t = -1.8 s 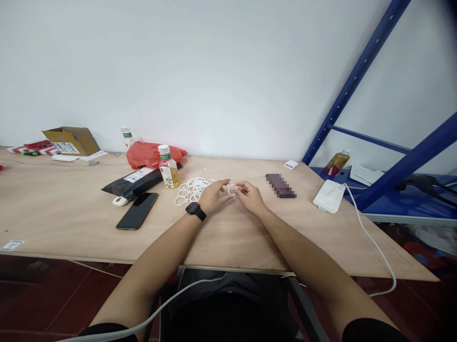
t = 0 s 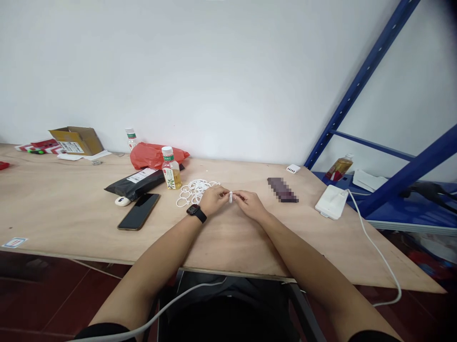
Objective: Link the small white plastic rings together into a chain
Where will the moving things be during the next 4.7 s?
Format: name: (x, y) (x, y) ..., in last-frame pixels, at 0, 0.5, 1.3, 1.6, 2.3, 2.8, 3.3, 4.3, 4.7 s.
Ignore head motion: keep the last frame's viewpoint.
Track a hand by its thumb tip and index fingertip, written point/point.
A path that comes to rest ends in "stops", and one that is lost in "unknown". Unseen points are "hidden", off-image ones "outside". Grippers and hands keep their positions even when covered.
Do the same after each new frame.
white plastic ring: (231, 197) (232, 200) (241, 189) hidden hidden hidden hidden hidden hidden
white plastic ring: hidden hidden hidden hidden hidden (218, 201) (234, 193) stops
left hand: (230, 194)/(231, 196) (232, 197)/(233, 199) (226, 195)/(226, 191) (213, 191)/(213, 189) (211, 188)/(215, 188) (217, 185)/(216, 183) (235, 197)/(238, 197) (235, 193)/(233, 196) (233, 192)/(236, 191)
right hand: (234, 197)/(229, 195) (236, 197)/(233, 198) (242, 192)/(238, 189) (242, 197)/(236, 194) (235, 202)/(230, 201) (235, 201)/(230, 196) (237, 194)/(233, 191) (237, 193)/(233, 194) (240, 190)/(236, 190)

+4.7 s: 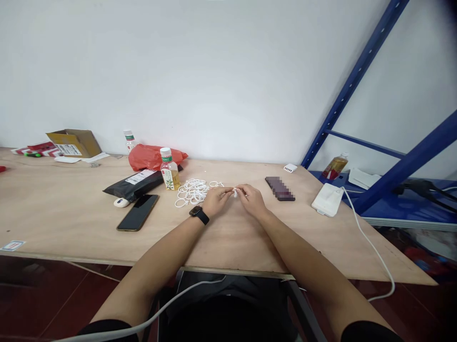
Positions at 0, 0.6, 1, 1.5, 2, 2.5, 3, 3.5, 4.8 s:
white plastic ring: (235, 193) (249, 193) hidden hidden hidden hidden hidden hidden hidden
white plastic ring: hidden hidden (232, 197) (233, 198) (232, 199) (250, 193) hidden hidden hidden
white plastic ring: hidden hidden hidden hidden hidden hidden (224, 187) (231, 194) hidden
left hand: (231, 191)/(234, 190) (231, 202)/(226, 196) (234, 206)/(233, 202) (230, 201)/(230, 202) (233, 195)/(231, 197) (223, 193)/(221, 187) (226, 187)/(229, 187) (232, 192)/(230, 192) (217, 198)/(219, 192)
right hand: (238, 189)/(234, 189) (250, 193)/(247, 192) (239, 193)/(236, 186) (237, 199)/(235, 200) (233, 194)/(232, 197) (244, 190)/(243, 189) (246, 193)/(242, 192) (233, 192)/(231, 193) (235, 198)/(233, 195)

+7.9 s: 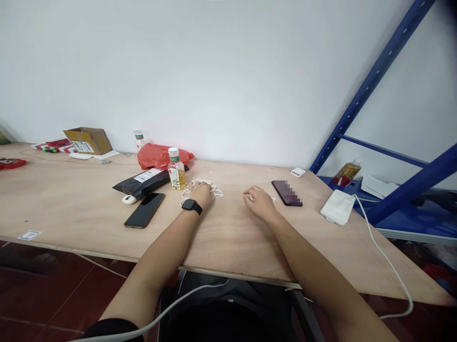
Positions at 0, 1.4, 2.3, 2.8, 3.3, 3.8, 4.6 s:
white plastic ring: (218, 194) (236, 201) hidden hidden hidden hidden hidden
white plastic ring: hidden hidden (226, 196) (227, 195) (233, 195) (235, 196) (253, 196)
left hand: (212, 192)/(212, 192) (237, 197)/(236, 198) (222, 196)/(223, 199) (221, 197)/(223, 199) (233, 195)/(233, 195) (236, 194)/(234, 195) (221, 193)/(220, 190)
right hand: (246, 196)/(244, 195) (238, 197)/(236, 198) (243, 196)/(241, 193) (233, 201)/(234, 196) (236, 197)/(234, 197) (237, 194)/(234, 194) (256, 188)/(252, 189)

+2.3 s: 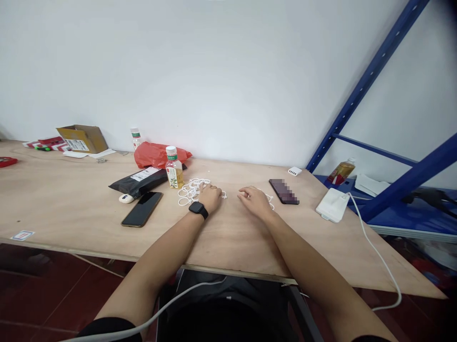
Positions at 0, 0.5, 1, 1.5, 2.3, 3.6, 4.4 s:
white plastic ring: (224, 195) (224, 194) (231, 194) (232, 194) (250, 195) hidden hidden
left hand: (220, 195)/(221, 198) (218, 196)/(221, 197) (231, 194)/(230, 193) (233, 193)/(232, 194) (219, 191)/(218, 189) (225, 188)/(223, 187) (211, 192)/(209, 193)
right hand: (240, 195)/(239, 191) (231, 200)/(231, 194) (233, 196)/(231, 196) (235, 192)/(232, 193) (253, 187)/(250, 188) (246, 188)/(243, 190) (233, 206)/(232, 204)

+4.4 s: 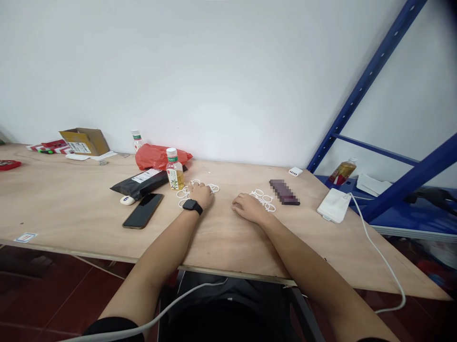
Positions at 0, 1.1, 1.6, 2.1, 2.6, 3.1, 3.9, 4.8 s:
white plastic ring: hidden (231, 197) (230, 198) (240, 192) (237, 192) (235, 193) (236, 196) hidden
white plastic ring: hidden (230, 204) (225, 193) (221, 186) hidden hidden hidden hidden
left hand: (211, 193)/(209, 194) (228, 191)/(232, 190) (227, 189)/(227, 189) (222, 183)/(223, 183) (217, 189)/(222, 186) (234, 192)/(234, 191) (236, 193)/(234, 195) (221, 190)/(221, 190)
right hand: (234, 207)/(233, 205) (235, 200)/(230, 193) (234, 197)/(229, 194) (241, 191)/(240, 195) (241, 194)/(235, 188) (237, 199)/(235, 194) (237, 193)/(237, 193) (239, 202)/(239, 199)

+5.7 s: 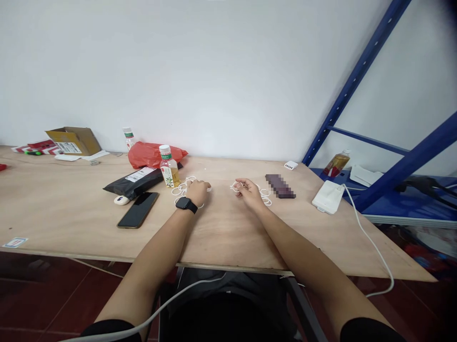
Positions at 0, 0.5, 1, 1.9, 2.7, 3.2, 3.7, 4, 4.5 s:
white plastic ring: hidden hidden hidden (219, 191) (233, 192) (229, 191) (238, 195) (244, 191) hidden
left hand: (208, 192)/(209, 188) (228, 187)/(228, 189) (230, 187)/(230, 190) (219, 188)/(221, 188) (232, 193)/(232, 190) (229, 188)/(229, 190) (225, 189)/(227, 184) (201, 189)/(198, 189) (204, 176)/(202, 179)
right hand: (236, 184)/(236, 180) (232, 188)/(232, 183) (230, 189)/(231, 190) (225, 198)/(223, 191) (235, 190)/(235, 196) (232, 190)/(228, 191) (238, 189)/(239, 190) (239, 189)/(239, 188) (235, 194)/(234, 192)

